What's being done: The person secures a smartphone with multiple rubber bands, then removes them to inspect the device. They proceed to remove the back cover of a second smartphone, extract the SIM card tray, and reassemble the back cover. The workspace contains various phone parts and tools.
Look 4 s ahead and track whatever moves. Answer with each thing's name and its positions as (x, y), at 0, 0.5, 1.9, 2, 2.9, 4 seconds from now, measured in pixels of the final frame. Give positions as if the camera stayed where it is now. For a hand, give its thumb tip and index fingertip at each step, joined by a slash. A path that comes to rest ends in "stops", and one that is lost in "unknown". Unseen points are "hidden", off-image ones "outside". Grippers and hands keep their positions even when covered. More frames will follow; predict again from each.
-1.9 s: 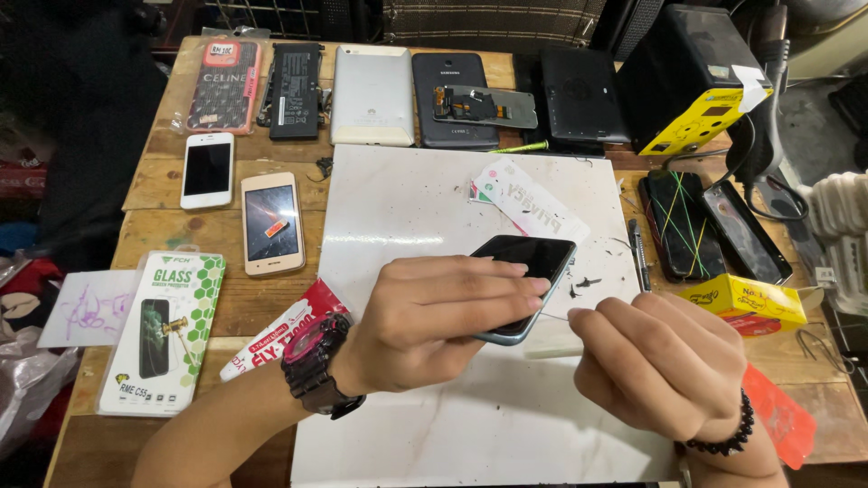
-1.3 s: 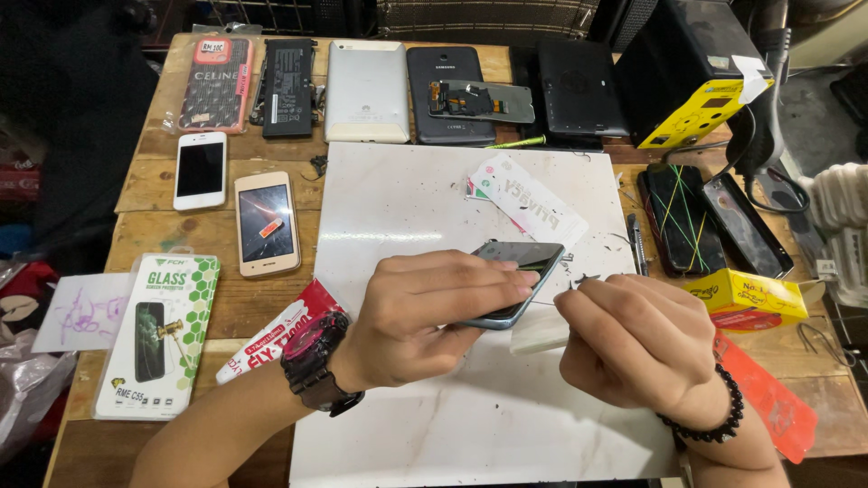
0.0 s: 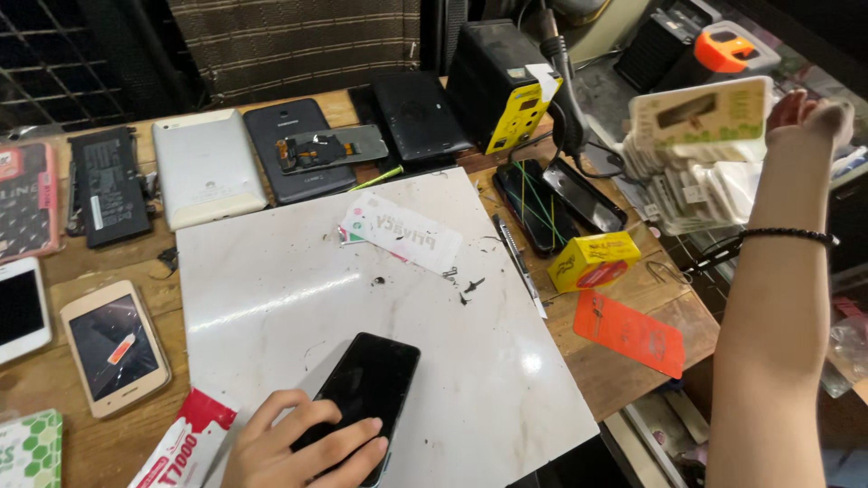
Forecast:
light blue smartphone with black screen: (357, 404) (350, 385) (336, 378) (344, 375) (369, 313) (383, 278)
flat plastic-wrapped screen protector pack: (701, 114) (735, 142) (726, 127) stops
left hand: (367, 463)/(378, 446) (365, 445)/(371, 433) (340, 437)/(341, 435) (346, 433)/(347, 436) (341, 367)/(342, 361) (340, 320)/(358, 327)
right hand: (835, 110)/(819, 97) (830, 122)/(851, 124) unknown

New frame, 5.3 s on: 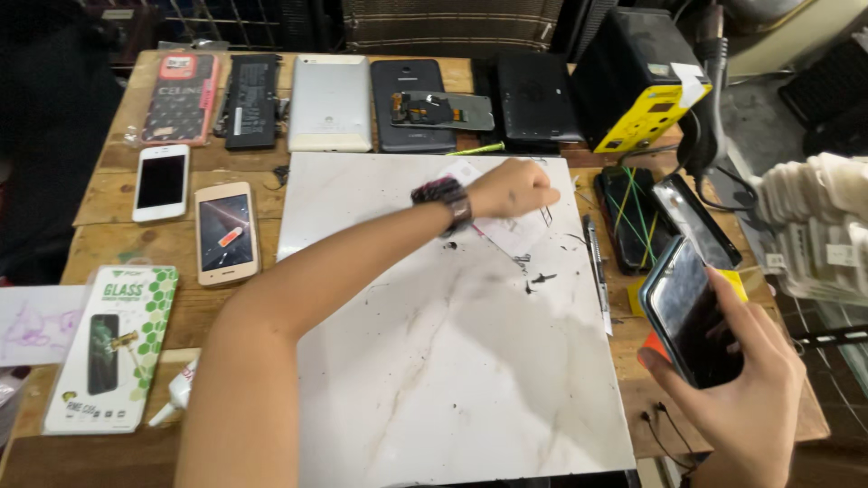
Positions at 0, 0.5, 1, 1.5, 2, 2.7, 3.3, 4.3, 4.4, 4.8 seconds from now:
light blue smartphone with black screen: (694, 314) (704, 327) (676, 325) (578, 289) (473, 270) (513, 222) (485, 221) (482, 212) (483, 214) (496, 228)
SIM card tray: (547, 214) (541, 193) (536, 173) stops
left hand: (550, 197)/(518, 207) (550, 211)/(548, 194) (519, 391)/(563, 375) (506, 341)/(527, 230) (493, 286)/(465, 223) (483, 246)/(492, 177) (478, 287)/(497, 199) (482, 270)/(495, 195) (476, 271)/(498, 198) (462, 278)/(518, 220)
right hand: (646, 351)/(711, 265) (658, 355)/(718, 286) (633, 354)/(690, 284) (543, 333)/(590, 252) (475, 309)/(463, 270) (523, 227)/(566, 150) (490, 263)/(523, 166) (519, 237)/(531, 167) (528, 232)/(533, 175) (564, 246)/(550, 214)

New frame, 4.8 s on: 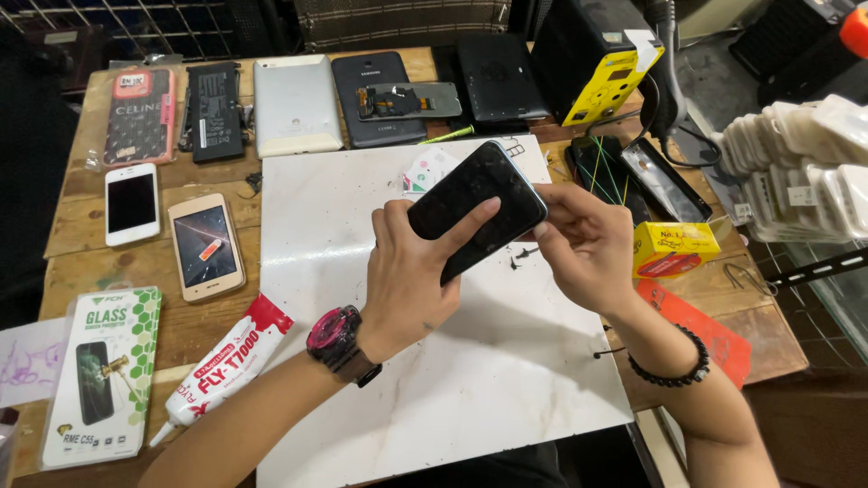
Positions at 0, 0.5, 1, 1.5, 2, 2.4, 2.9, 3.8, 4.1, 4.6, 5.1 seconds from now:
light blue smartphone with black screen: (473, 213) (476, 253) (448, 294) (439, 307) (436, 317) (441, 319) (436, 338) (456, 323) (465, 314) (459, 276) (476, 229)
left hand: (447, 267)/(494, 202) (427, 297)/(507, 260) (405, 302)/(491, 296) (436, 299)/(487, 308) (452, 317)/(489, 329) (446, 315)/(491, 343) (440, 347)/(477, 372) (450, 346)/(459, 324) (456, 310)/(448, 312) (448, 271)/(515, 316) (498, 319)/(479, 215)
right hand: (541, 222)/(525, 193) (561, 279)/(542, 264) (547, 320)/(520, 260) (537, 327)/(507, 262) (542, 319)/(523, 290) (548, 336)/(525, 315) (533, 369)/(517, 366) (530, 356)/(496, 338) (517, 346)/(493, 331) (513, 292)/(490, 279) (509, 267)/(490, 239)

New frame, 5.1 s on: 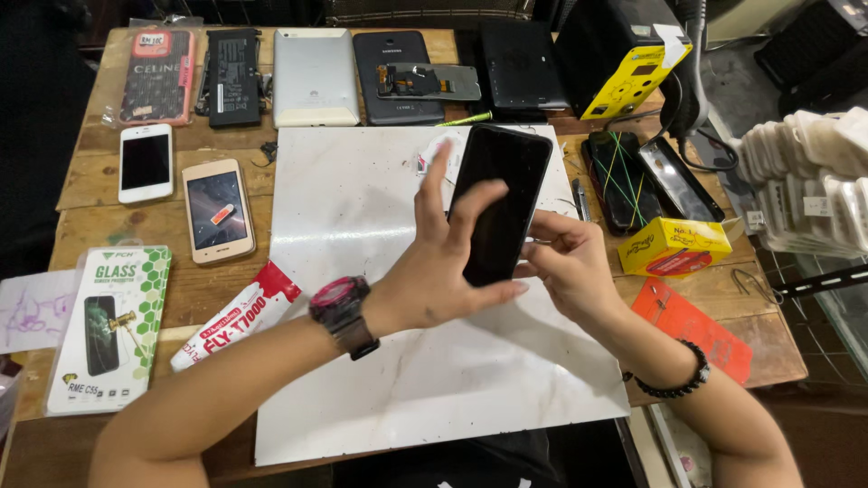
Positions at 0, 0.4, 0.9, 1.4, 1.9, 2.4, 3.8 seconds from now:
light blue smartphone with black screen: (498, 203) (500, 206) (495, 220) (492, 236) (478, 258) (469, 279) (467, 296)
left hand: (513, 293)/(508, 184) (503, 281)/(457, 139) (488, 290)/(455, 154) (471, 312)/(469, 169) (432, 324)/(476, 190) (413, 328)/(493, 220) (420, 349)/(475, 257)
right hand: (526, 245)/(509, 217) (525, 249)/(559, 157) (531, 230)/(533, 170) (556, 220)/(540, 201) (547, 263)/(524, 206) (546, 288)/(514, 234) (531, 260)/(513, 263)

